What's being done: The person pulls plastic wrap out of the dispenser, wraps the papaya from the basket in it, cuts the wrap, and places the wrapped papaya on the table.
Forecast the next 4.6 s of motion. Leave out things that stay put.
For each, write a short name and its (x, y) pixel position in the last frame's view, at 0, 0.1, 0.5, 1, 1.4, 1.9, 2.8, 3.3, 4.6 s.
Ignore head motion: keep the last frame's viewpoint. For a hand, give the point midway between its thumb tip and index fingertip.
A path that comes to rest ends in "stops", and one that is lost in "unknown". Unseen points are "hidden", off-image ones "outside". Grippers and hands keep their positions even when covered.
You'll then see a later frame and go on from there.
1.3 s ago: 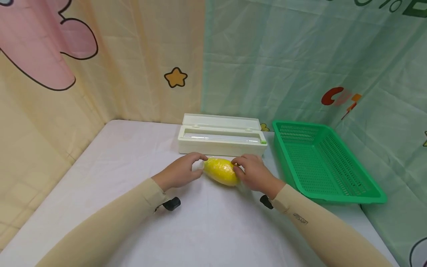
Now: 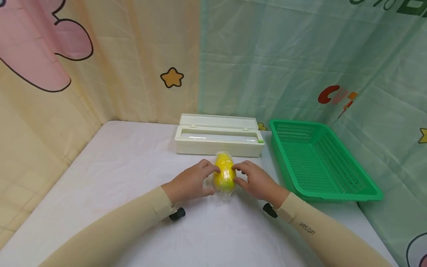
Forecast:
left hand: (216, 185) (215, 190) (215, 194) (216, 196) (216, 197) (217, 185) (221, 180) (221, 176) (221, 171)
right hand: (231, 176) (231, 176) (232, 175) (232, 176) (228, 178) (227, 178) (223, 181) (224, 171) (223, 172)

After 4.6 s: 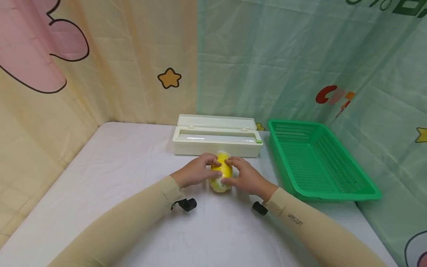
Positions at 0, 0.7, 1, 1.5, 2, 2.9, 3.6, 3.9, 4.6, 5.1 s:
yellow papaya in plastic wrap: (221, 173) (221, 173) (221, 173) (221, 172) (220, 173) (221, 173) (221, 174) (221, 175) (217, 176) (212, 177)
left hand: (220, 172) (222, 180) (221, 179) (221, 177) (220, 177) (220, 176) (221, 177) (220, 176) (212, 175) (202, 171)

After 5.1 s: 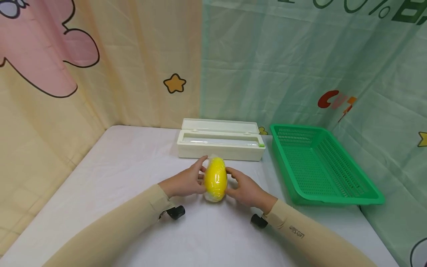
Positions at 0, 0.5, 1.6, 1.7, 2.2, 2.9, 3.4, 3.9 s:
yellow papaya in plastic wrap: (216, 179) (210, 181) (209, 186) (209, 186) (205, 185) stops
left hand: (206, 173) (208, 168) (203, 175) (203, 177) (199, 181) (199, 185) (199, 185) (195, 184)
right hand: (222, 179) (215, 182) (211, 182) (210, 182) stops

